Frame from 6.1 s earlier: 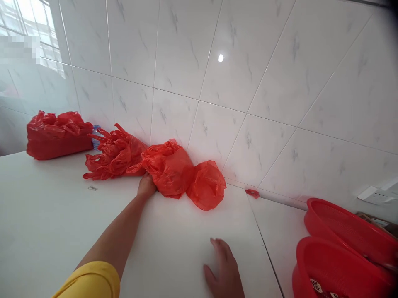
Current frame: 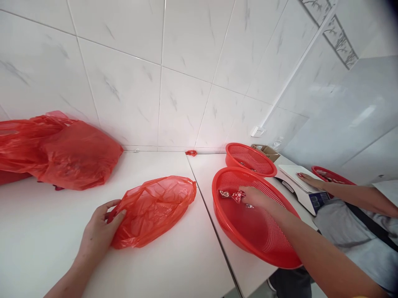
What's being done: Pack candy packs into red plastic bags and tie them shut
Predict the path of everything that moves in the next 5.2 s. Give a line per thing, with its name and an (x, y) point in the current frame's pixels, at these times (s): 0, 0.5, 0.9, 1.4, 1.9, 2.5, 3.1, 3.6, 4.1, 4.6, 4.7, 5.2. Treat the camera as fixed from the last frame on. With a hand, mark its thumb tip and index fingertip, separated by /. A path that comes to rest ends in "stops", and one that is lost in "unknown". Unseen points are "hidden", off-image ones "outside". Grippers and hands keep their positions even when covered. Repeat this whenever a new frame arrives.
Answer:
bunch of red candy packs: hidden hidden hidden (180, 185) (150, 209) stops

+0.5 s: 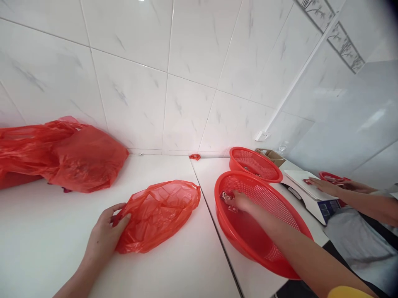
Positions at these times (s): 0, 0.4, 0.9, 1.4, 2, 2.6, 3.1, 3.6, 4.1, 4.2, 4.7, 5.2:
bunch of red candy packs: hidden hidden (184, 190) (154, 213) stops

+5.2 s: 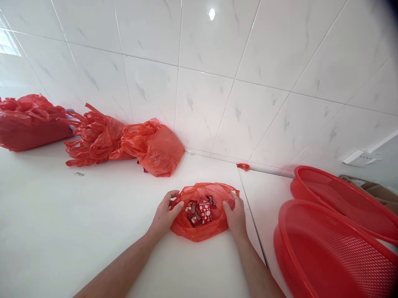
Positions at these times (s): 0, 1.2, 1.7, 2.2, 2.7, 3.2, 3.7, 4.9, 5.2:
red plastic bag: (201, 212) (213, 214) (217, 225) (221, 221) (207, 221) (204, 221) (204, 222) (208, 223) (209, 224)
left hand: (182, 201)/(180, 194) (166, 174)/(155, 150) (196, 199)/(190, 185) (187, 176)/(194, 174) (190, 184)/(185, 193) (196, 192)/(192, 198) (202, 194)/(200, 194) (203, 194)/(202, 198) (201, 194)/(199, 197)
right hand: (226, 201)/(231, 191) (270, 202)/(278, 191) (274, 226)/(253, 191) (248, 204)/(239, 197) (231, 184)/(222, 189) (213, 190)/(206, 195) (206, 195)/(198, 186) (211, 195)/(208, 201) (204, 202)/(206, 193)

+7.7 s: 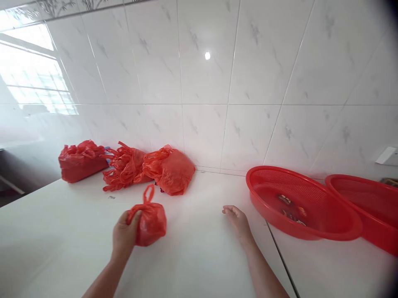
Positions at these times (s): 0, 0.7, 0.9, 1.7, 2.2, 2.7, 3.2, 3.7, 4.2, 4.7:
red plastic bag: (149, 223) (101, 217) stops
red plastic colander basket: (300, 203) (300, 203) (300, 203) (300, 203) (297, 206) (305, 212) (308, 212) stops
red plastic bag: hidden hidden hidden hidden hidden (155, 161) (155, 161) (163, 146) (216, 222) (222, 220)
left hand: (141, 211)/(139, 216) (198, 233)/(199, 219) (216, 224)/(214, 210) (215, 221)/(215, 211) (214, 224)/(216, 213) (215, 227)/(216, 216) (162, 175)/(150, 166) (157, 157)/(161, 151) (216, 247)/(225, 227) (193, 218)/(197, 217)
right hand: (227, 209)/(224, 209) (224, 211)/(220, 209) (223, 211)/(219, 209) (264, 204)/(264, 191) (292, 230)/(288, 219) (278, 221)/(282, 210) (215, 231)/(216, 219) (216, 231)/(216, 219) (224, 221)/(222, 214) unknown

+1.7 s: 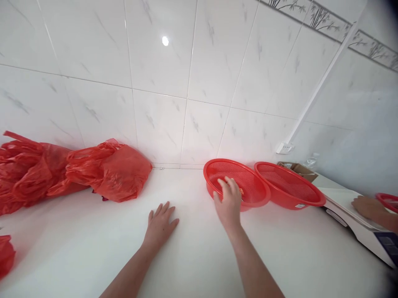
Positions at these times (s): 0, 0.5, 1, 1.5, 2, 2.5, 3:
red plastic colander basket: (238, 184) (238, 190) (243, 194) stops
red plastic bag: hidden hidden (88, 163) (88, 163) (100, 143) (175, 221) (181, 217)
left hand: (174, 219)/(174, 210) (173, 223)/(175, 212) (174, 226)/(176, 214) (101, 181)/(77, 171) (90, 158)/(98, 150) (175, 247)/(183, 224) (149, 224)/(154, 222)
right hand: (216, 194)/(217, 183) (235, 209)/(233, 202) (226, 205)/(229, 196) (174, 230)/(175, 218) (176, 229)/(175, 218) (183, 217)/(181, 211) unknown

